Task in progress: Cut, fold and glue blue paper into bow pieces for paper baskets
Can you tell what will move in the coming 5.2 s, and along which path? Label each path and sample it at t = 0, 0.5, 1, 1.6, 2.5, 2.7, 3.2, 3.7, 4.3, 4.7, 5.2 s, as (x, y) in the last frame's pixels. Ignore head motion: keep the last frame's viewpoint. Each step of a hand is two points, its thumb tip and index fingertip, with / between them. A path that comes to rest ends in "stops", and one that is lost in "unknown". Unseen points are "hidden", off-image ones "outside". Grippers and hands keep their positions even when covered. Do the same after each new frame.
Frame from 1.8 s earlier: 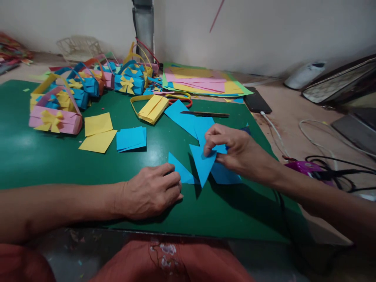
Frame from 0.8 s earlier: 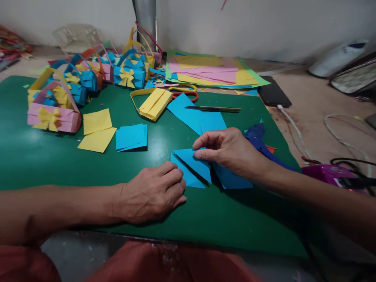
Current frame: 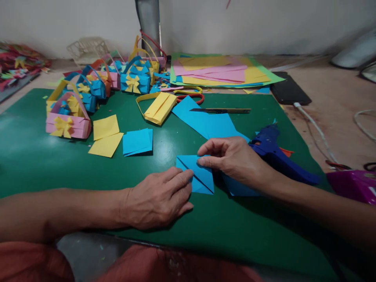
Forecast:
blue paper triangle: (201, 168) (200, 169) (200, 171) (200, 171) (199, 172) (199, 172) (197, 171) (196, 169) (195, 171) (194, 172) (197, 170)
blue paper triangle: (194, 183) (197, 185) (197, 186) (197, 185) (197, 186) (196, 187) (197, 186) (194, 183) (189, 180) (188, 179) (191, 175)
left hand: (192, 205)/(189, 189) (195, 206)/(194, 185) (193, 205)/(195, 185) (191, 204)/(193, 185) (192, 205)/(193, 187) (193, 205)/(193, 186) (193, 206)/(194, 185) (194, 204)/(192, 181) (193, 191)/(180, 160) (194, 189)/(171, 163) (209, 219)/(202, 183)
right hand: (197, 160)/(200, 157) (197, 161)/(199, 159) (197, 162)/(199, 160) (195, 163)/(199, 159) (196, 163)/(197, 160) (196, 162)/(196, 161) (201, 167)/(195, 156) (207, 186)/(198, 181) (209, 189)/(198, 181) (217, 200)/(202, 190) (217, 202)/(202, 196)

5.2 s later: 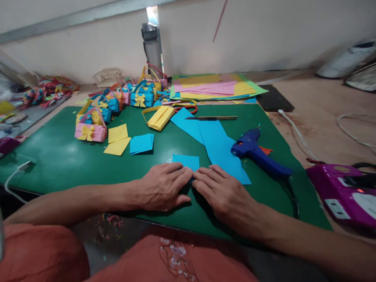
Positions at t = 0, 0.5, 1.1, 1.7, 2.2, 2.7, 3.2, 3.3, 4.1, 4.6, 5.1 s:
blue paper triangle: (187, 163) (189, 167) (189, 163) (188, 168) (180, 160) (179, 158) (190, 161) (192, 164) (200, 165) (192, 178) (191, 170)
blue paper triangle: (183, 167) (185, 173) (186, 175) (185, 174) (178, 166) (178, 165) (194, 167) (196, 171) (203, 174) (192, 187) (190, 176)
left hand: (195, 200)/(192, 174) (180, 168)/(174, 159) (185, 180)/(186, 168) (178, 168)/(173, 160) (174, 175)/(165, 170) (172, 177)/(167, 177) (177, 156)/(171, 157) (181, 159)/(173, 160) (204, 171)/(194, 178) (191, 168)/(191, 163) (189, 182)/(185, 173)
right hand: (201, 187)/(193, 185) (203, 189)/(196, 191) (197, 179)/(187, 172) (207, 194)/(197, 187) (198, 184)/(199, 187) (196, 179)/(195, 177) (200, 167)/(198, 166) (195, 169)/(198, 176) (200, 165)/(202, 171) (211, 174)/(203, 178) (197, 181)/(200, 185)

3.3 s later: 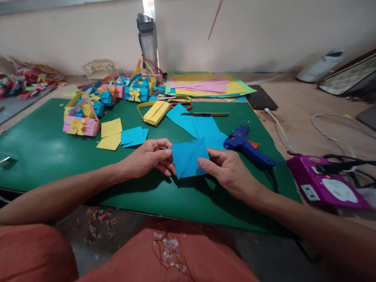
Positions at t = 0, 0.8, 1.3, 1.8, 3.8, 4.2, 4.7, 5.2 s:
blue paper triangle: (189, 157) (197, 157) (189, 169) (188, 162) (172, 162) stops
blue paper triangle: (193, 163) (200, 166) (189, 177) (187, 168) (182, 160) stops
blue hot glue gun: (244, 144) (244, 144) (244, 144) (244, 144) hidden (215, 173) (212, 173) (212, 172)
left hand: (179, 151)/(171, 153) (201, 163)/(191, 170) (189, 160)/(189, 156) (186, 174)/(183, 165) (168, 168)/(162, 174) stops
right hand: (193, 161)/(195, 167) (197, 157)/(198, 163) (207, 165)/(201, 168) (194, 173)/(196, 177) unknown

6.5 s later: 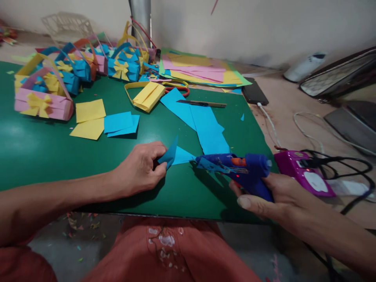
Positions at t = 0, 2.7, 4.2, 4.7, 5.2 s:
blue paper triangle: (170, 154) (184, 157) (181, 158) (181, 160) (178, 157)
blue paper triangle: (182, 157) (185, 173) (183, 173) (182, 170) (180, 167)
blue hot glue gun: (242, 170) (289, 167) (243, 126) stops
left hand: (163, 162)/(157, 168) (195, 189)/(196, 160) (180, 208)/(168, 182) (162, 192)/(148, 184) (172, 139)/(166, 144)
right hand: (232, 192)/(235, 194) (268, 182)/(255, 182) (214, 175)/(187, 158) (222, 171)/(199, 155) (204, 163)/(189, 152)

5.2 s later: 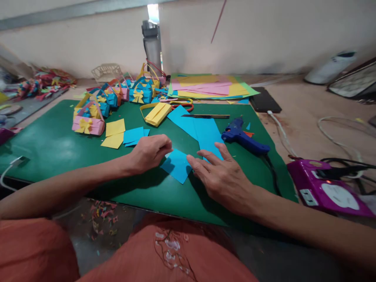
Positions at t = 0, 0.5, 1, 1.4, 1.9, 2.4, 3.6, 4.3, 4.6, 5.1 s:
blue paper triangle: (177, 163) (167, 166) (177, 154) (182, 151) (182, 154) (181, 153) (186, 158) stops
blue paper triangle: (178, 172) (166, 173) (175, 160) (180, 160) (182, 160) (178, 163) (184, 164) stops
left hand: (171, 147)/(166, 151) (170, 139)/(165, 144) (172, 137)/(172, 142) (179, 167)/(176, 163) (178, 163)/(174, 163) (176, 157)/(176, 156) (178, 158)/(181, 156) (176, 152)/(178, 143) (181, 174)/(179, 159) (183, 175)/(180, 162)
right hand: (199, 168)/(186, 158) (187, 186)/(181, 175) (184, 168)/(187, 170) (191, 161)/(181, 156) (199, 168)/(192, 162) (192, 162)/(182, 155) (217, 180)/(198, 167) (211, 177)/(196, 172) (205, 175)/(196, 173) (205, 176)/(196, 171)

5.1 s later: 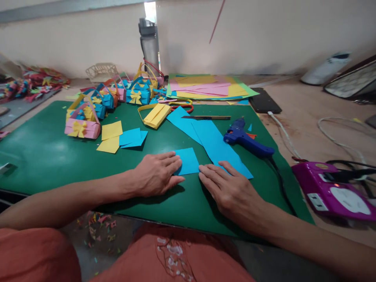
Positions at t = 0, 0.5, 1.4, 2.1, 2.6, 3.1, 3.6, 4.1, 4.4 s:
blue paper triangle: (187, 160) (191, 157) (192, 158) (193, 160) (198, 161) (196, 158) (195, 156) (187, 171) (182, 185)
blue paper triangle: (186, 166) (190, 167) (190, 163) (192, 165) (197, 166) (192, 163) (192, 162) (184, 175) (179, 189)
left hand: (186, 181)/(182, 166) (187, 192)/(189, 163) (175, 153)/(183, 142) (175, 156)/(183, 148) stops
right hand: (209, 182)/(199, 176) (209, 182)/(198, 175) (195, 189)/(193, 178) (222, 201)/(215, 186) (211, 200)/(231, 207) (200, 173)/(201, 175) (199, 167)/(200, 173) (175, 208)/(187, 193) (175, 232)/(181, 209)

